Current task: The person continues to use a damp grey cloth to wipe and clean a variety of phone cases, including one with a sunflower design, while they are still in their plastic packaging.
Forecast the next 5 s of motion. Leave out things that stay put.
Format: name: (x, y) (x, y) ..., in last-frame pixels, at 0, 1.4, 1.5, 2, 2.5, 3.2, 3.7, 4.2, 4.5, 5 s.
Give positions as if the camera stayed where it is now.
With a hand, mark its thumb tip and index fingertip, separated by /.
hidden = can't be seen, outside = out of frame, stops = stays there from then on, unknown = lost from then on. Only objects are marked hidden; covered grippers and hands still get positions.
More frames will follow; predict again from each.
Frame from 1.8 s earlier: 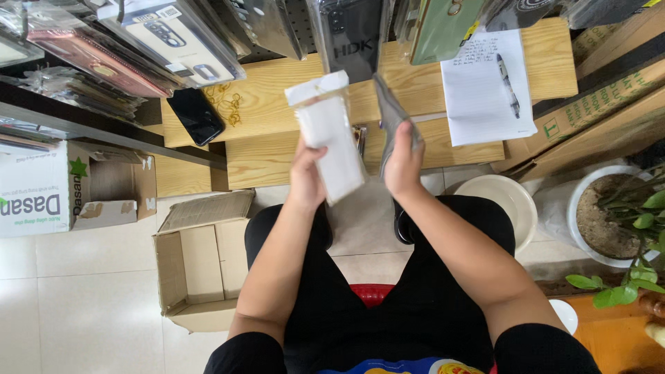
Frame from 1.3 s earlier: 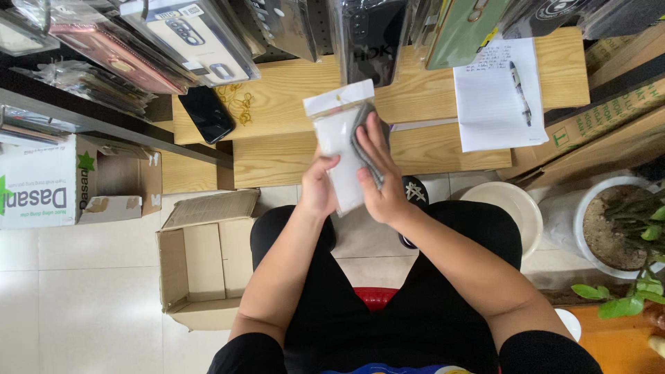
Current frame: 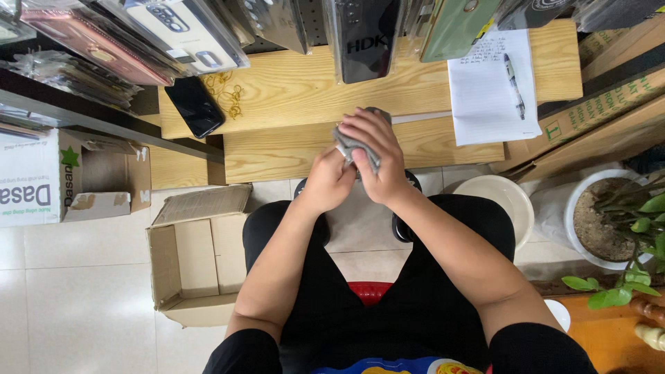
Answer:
grey cloth: (359, 143) (384, 133) (380, 143) (369, 142) (374, 118) (344, 163) (399, 126) (403, 122) (386, 137) (380, 137)
packaged clear phone case with white insert: (344, 154) (351, 172) (345, 167) (329, 122) (339, 143) (309, 112) (321, 90) (317, 90) stops
left hand: (349, 169)/(362, 158) (354, 165)/(348, 116) (349, 157)/(340, 118) (323, 125)/(282, 99) (328, 126)/(350, 124) (298, 89)/(310, 88) (318, 87)/(283, 51) (321, 139)/(321, 96) (372, 140)/(368, 128) (330, 100)/(350, 103)
right hand: (358, 154)/(342, 132) (379, 114)/(375, 120) (377, 120)/(387, 132) (354, 153)/(357, 150) (383, 132)/(363, 108) (342, 168)/(342, 178) (418, 102)/(429, 130) (428, 94)/(433, 108) (409, 121)/(395, 118) (404, 109)/(390, 112)

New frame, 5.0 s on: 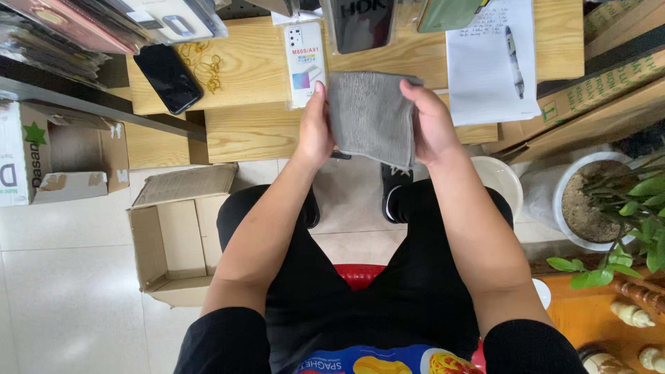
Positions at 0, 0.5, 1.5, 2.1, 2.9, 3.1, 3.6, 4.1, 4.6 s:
grey cloth: (372, 116) (398, 71) (419, 81) (418, 73) (331, 120) (319, 130) (363, 99) (356, 117) (349, 145)
packaged sunflower phone case: (333, 112) (332, 108) (395, 85) (362, 104) (330, 85) (309, 83) (348, 125) (356, 115) (299, 92)
left hand: (319, 75)/(340, 78) (348, 133)/(317, 102) (421, 137)/(372, 93) (365, 132)/(363, 109) (291, 101)/(324, 86) (295, 99)/(298, 66) (346, 132)/(342, 88) (327, 139)/(344, 108) (290, 100)/(267, 60)
right hand: (399, 86)/(383, 90) (426, 34)/(422, 52) (428, 56)/(416, 68) (426, 77)/(424, 64) (317, 175)/(307, 133) (319, 179)/(301, 148) (375, 160)/(361, 100) (331, 165)/(321, 119) (359, 156)/(327, 130)

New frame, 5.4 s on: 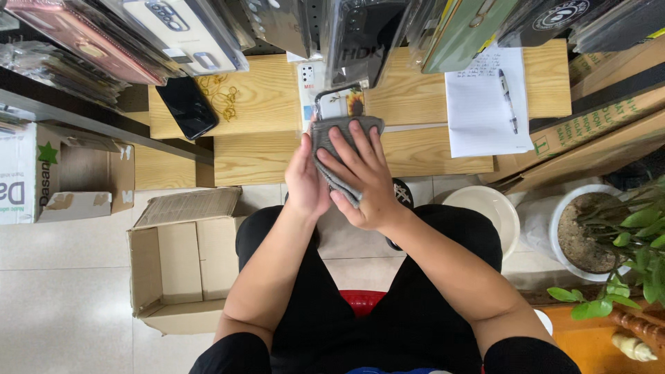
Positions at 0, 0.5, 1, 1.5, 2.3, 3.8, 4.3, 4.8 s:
grey cloth: (344, 153) (323, 173) (394, 141) (385, 148) (388, 134) (399, 132) (348, 167) (400, 128)
packaged sunflower phone case: (341, 125) (298, 118) (328, 140) (346, 147) (356, 152) (329, 133) (284, 115) (335, 130)
left hand: (302, 138)/(327, 113) (270, 123)/(261, 93) (335, 150)/(324, 123) (347, 158)/(338, 133) (362, 162)/(362, 141) (347, 152)/(335, 132) (304, 128)/(291, 111) (350, 143)/(340, 121)
right hand: (333, 196)/(319, 156) (320, 221)/(297, 190) (412, 154)/(409, 130) (385, 151)/(368, 120) (393, 148)/(391, 107) (395, 130)/(391, 113) (355, 170)/(352, 160) (411, 125)/(396, 115)

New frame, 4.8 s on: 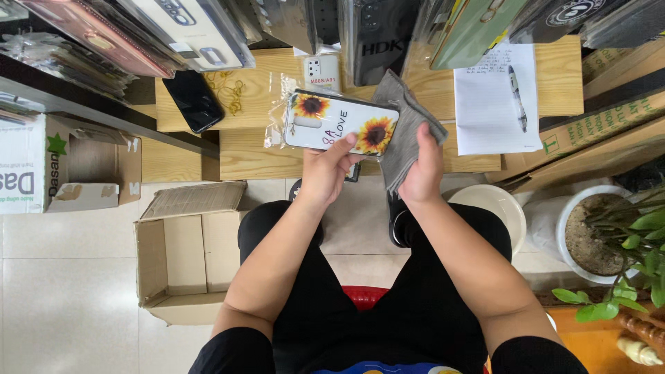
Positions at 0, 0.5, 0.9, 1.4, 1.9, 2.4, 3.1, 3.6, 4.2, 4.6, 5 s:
grey cloth: (407, 125) (395, 128) (381, 146) (332, 166) (380, 129) (330, 176) (370, 137) (402, 119) (340, 203) (371, 156) (404, 133)
packaged sunflower phone case: (341, 126) (330, 120) (329, 125) (315, 122) (361, 166) (323, 127) (356, 172) (369, 162) (313, 129) (358, 159) (361, 152)
left hand: (356, 139)/(346, 117) (344, 138)/(337, 122) (327, 128)/(323, 115) (279, 109)/(330, 98) (361, 142)/(375, 122) (291, 114)/(332, 107) (358, 134)/(385, 137) (373, 140)/(381, 140) (301, 118)/(293, 94) (352, 145)/(348, 113) (352, 138)/(348, 108)
right hand: (418, 121)/(404, 111) (394, 139)/(388, 122) (379, 135)/(370, 120) (316, 220)/(302, 183) (371, 159)/(368, 116) (330, 223)/(314, 184) (365, 165)/(368, 117) (420, 120)/(406, 88) (342, 229)/(323, 192) (378, 181)/(361, 146) (429, 143)/(422, 123)

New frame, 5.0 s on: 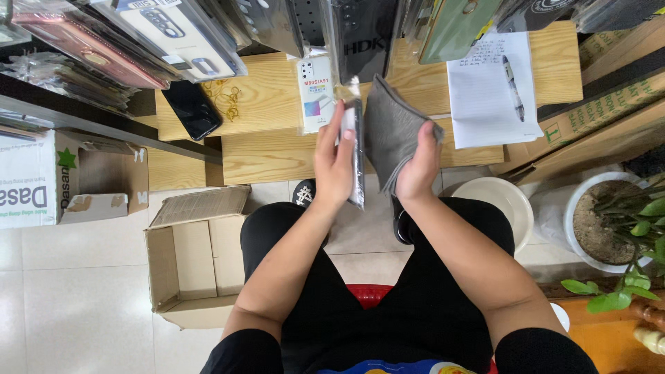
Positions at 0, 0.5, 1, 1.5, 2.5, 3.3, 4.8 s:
grey cloth: (395, 130) (335, 200) (377, 153) (378, 140) (346, 148) (371, 124) (359, 136)
packaged sunflower phone case: (353, 151) (298, 126) (356, 162) (360, 171) (317, 142) (345, 152) hidden
left hand: (343, 138)/(337, 108) (286, 122)/(265, 98) (354, 149)/(340, 117) (383, 159)/(361, 115) (311, 130)/(305, 110) (345, 140)/(340, 112) (356, 163)/(366, 163)
right hand: (419, 139)/(413, 119) (353, 196)/(324, 173) (394, 160)/(361, 133) (408, 148)/(378, 107) (346, 174)/(341, 140) (384, 144)/(366, 108) (349, 176)/(332, 151)

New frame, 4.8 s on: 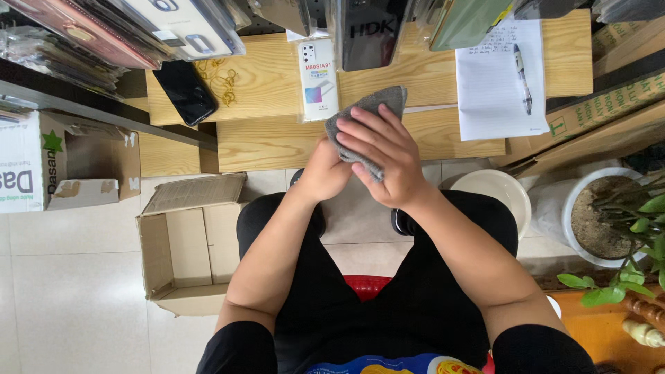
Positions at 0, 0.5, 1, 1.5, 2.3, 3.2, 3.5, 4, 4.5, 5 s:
grey cloth: (366, 127) (395, 116) (419, 101) (364, 126) (395, 116) (390, 119) (359, 136) (375, 128) (401, 114) (382, 118)
packaged sunflower phone case: hidden (358, 139) (351, 152) (355, 169) (357, 159) (354, 160) (355, 163) (357, 167) (360, 157) (361, 166)
left hand: (361, 155)/(371, 155) (360, 152)/(370, 122) (349, 154)/(355, 101) (362, 157)/(369, 136) (355, 158)/(356, 101) (356, 159)/(354, 103) (368, 143)/(371, 108) (355, 153)/(362, 107) (357, 156)/(356, 102) (362, 159)/(358, 107)
right hand: (355, 170)/(337, 142) (412, 119)/(393, 106) (420, 100)/(440, 85) (361, 147)/(344, 132) (396, 127)/(384, 123) (389, 128)/(386, 114) (351, 171)/(342, 135) (376, 137)/(371, 109) (405, 110)/(418, 114) (385, 136)/(375, 108)

